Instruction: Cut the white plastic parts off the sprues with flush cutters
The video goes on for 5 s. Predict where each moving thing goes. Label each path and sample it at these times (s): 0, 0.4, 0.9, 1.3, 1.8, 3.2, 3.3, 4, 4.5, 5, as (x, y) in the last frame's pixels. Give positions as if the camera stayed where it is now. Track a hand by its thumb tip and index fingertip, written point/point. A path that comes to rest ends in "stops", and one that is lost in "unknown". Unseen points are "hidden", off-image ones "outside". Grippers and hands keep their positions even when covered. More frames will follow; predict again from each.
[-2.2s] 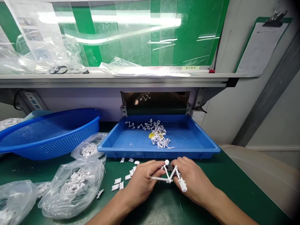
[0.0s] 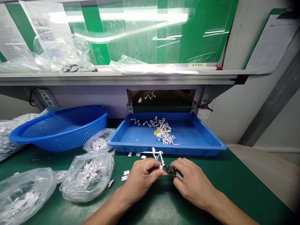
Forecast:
flush cutters: (172, 171) (173, 172) (181, 168) (165, 179) (171, 169) (170, 165) (165, 165) (174, 176) outside (272, 169)
white plastic sprue: (157, 154) (157, 157) (169, 174) (159, 186) (164, 167) (167, 172) (167, 175) (160, 204) outside (260, 155)
white plastic sprue: (150, 96) (150, 96) (150, 96) (150, 96) (150, 96) (150, 96) (150, 96) (151, 96) (137, 109) (147, 160)
round white plastic cap: (161, 167) (162, 170) (153, 163) hidden hidden hidden hidden hidden hidden hidden
left hand: (165, 172)/(163, 172) (167, 174)/(164, 175) (153, 167)/(152, 167) (102, 141)/(98, 140) (161, 176)/(162, 178) unknown
right hand: (179, 177)/(173, 175) (180, 177)/(175, 176) (184, 172)/(183, 175) (164, 182)/(163, 183) (170, 175)/(163, 164) (174, 167)/(168, 159) (169, 170)/(165, 162) (174, 183)/(165, 178) outside (267, 175)/(265, 152)

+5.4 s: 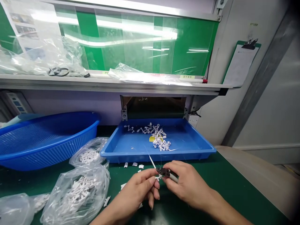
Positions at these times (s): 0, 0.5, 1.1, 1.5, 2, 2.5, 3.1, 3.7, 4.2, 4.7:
flush cutters: (167, 173) (163, 179) (163, 180) (169, 183) (162, 182) (162, 176) (166, 176) (160, 179) (160, 180) (178, 170)
white plastic sprue: (157, 172) (146, 160) (154, 164) (139, 168) (137, 173) (146, 168) (153, 177) (160, 188) (159, 190) (161, 205)
rectangular white plastic part: hidden hidden (152, 178) (151, 197) (153, 208) (153, 208) (153, 208) (153, 208) (153, 208) hidden
left hand: (160, 176)/(164, 178) (146, 174)/(149, 171) (150, 180)/(156, 175) (153, 198)/(158, 198) (128, 172)/(128, 171) (140, 167)/(139, 166) (149, 175)/(154, 166) (152, 183)/(158, 170) (151, 184)/(158, 178) (139, 167)/(140, 162)
right hand: (166, 177)/(164, 177) (169, 180)/(166, 180) (167, 183)/(164, 183) (173, 184)/(177, 188) (170, 186)/(167, 188) (163, 181)/(157, 169) (168, 181)/(160, 174) (164, 185)/(159, 181) (166, 185)/(163, 185) (177, 179)/(173, 179)

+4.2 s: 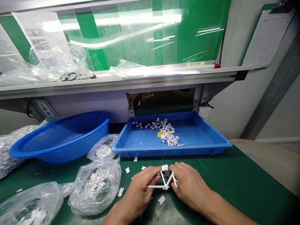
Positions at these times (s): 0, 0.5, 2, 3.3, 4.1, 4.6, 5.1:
flush cutters: (168, 174) (186, 166) (196, 159) (174, 170) (185, 163) (180, 180) (243, 122)
white plastic sprue: (166, 184) (169, 199) (185, 189) (161, 157) (179, 175) (174, 177) (236, 122)
left hand: (158, 179)/(165, 173) (144, 163)/(146, 157) (178, 194)/(184, 201) (164, 172)/(168, 168) (158, 168)/(160, 160) (68, 152)/(74, 149) (111, 133)/(114, 132)
right hand: (174, 180)/(172, 179) (185, 175)/(180, 174) (192, 178)/(190, 176) (180, 175)/(178, 174) (188, 169)/(190, 172) (184, 184)/(186, 191) (241, 128)/(240, 124)

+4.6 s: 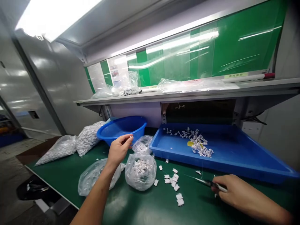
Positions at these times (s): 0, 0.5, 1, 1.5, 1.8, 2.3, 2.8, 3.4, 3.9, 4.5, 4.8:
flush cutters: (213, 185) outside (272, 160) (263, 161) (250, 162) (235, 186) (231, 178) (227, 180) (227, 185) (232, 188) (240, 188)
white plastic sprue: (206, 182) outside hidden hidden hidden hidden hidden hidden hidden hidden hidden
white plastic sprue: hidden hidden (190, 127) (192, 129) (224, 142) (224, 169) (206, 156) (209, 160) (209, 163) (254, 217) (254, 217)
white plastic sprue: hidden hidden hidden (182, 132) (183, 144) stops
round white plastic cap: hidden hidden hidden hidden hidden hidden (208, 168) (213, 172) (215, 175) (218, 181) hidden
left hand: (134, 137)/(134, 137) (155, 131)/(155, 130) (188, 130)/(186, 129) (185, 126)/(183, 129) (217, 148)/(218, 147) (231, 185)/(236, 187) (212, 168)/(211, 167) (215, 171)/(215, 170) (218, 175)/(220, 175) (218, 177)/(216, 178) (152, 144)/(151, 146)
right hand: (218, 190)/(220, 197) outside (271, 161)/(263, 154) (267, 163)/(256, 156) (244, 163)/(236, 151) (234, 189)/(224, 182) (238, 183)/(233, 182) (235, 188)/(229, 184) (232, 191)/(236, 195) (225, 188)/(218, 178) unknown

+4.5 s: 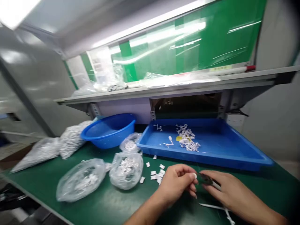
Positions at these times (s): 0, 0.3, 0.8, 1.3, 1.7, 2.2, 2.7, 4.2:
flush cutters: (209, 181) (215, 180) (227, 180) (215, 165) (204, 171) (203, 173) (204, 174) (204, 177)
white plastic sprue: (225, 210) (225, 210) (225, 210) (210, 181) (203, 178) (205, 178) (208, 179) (190, 159)
left hand: (194, 173)/(193, 173) (131, 144)/(131, 146) (169, 156)/(171, 155) (200, 173)/(203, 175) (195, 170)/(197, 167) (196, 171)/(198, 169) (196, 172)/(198, 170) (190, 175)/(191, 170)

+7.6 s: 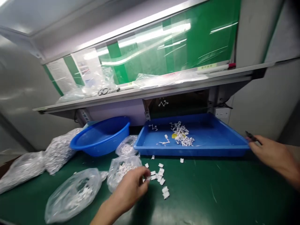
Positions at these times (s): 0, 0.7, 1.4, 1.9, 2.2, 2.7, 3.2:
flush cutters: hidden (228, 141) (203, 159) (204, 161) (204, 160) (204, 163) (209, 154)
white plastic sprue: (165, 141) (184, 131) (190, 146) (196, 148) (195, 147) (196, 149) (186, 161)
left hand: (144, 181)/(146, 178) (184, 135)/(182, 135) (187, 156)/(190, 151) (193, 163)/(198, 157) (192, 161)/(198, 158) (192, 162)/(198, 158) (179, 171)/(178, 174)

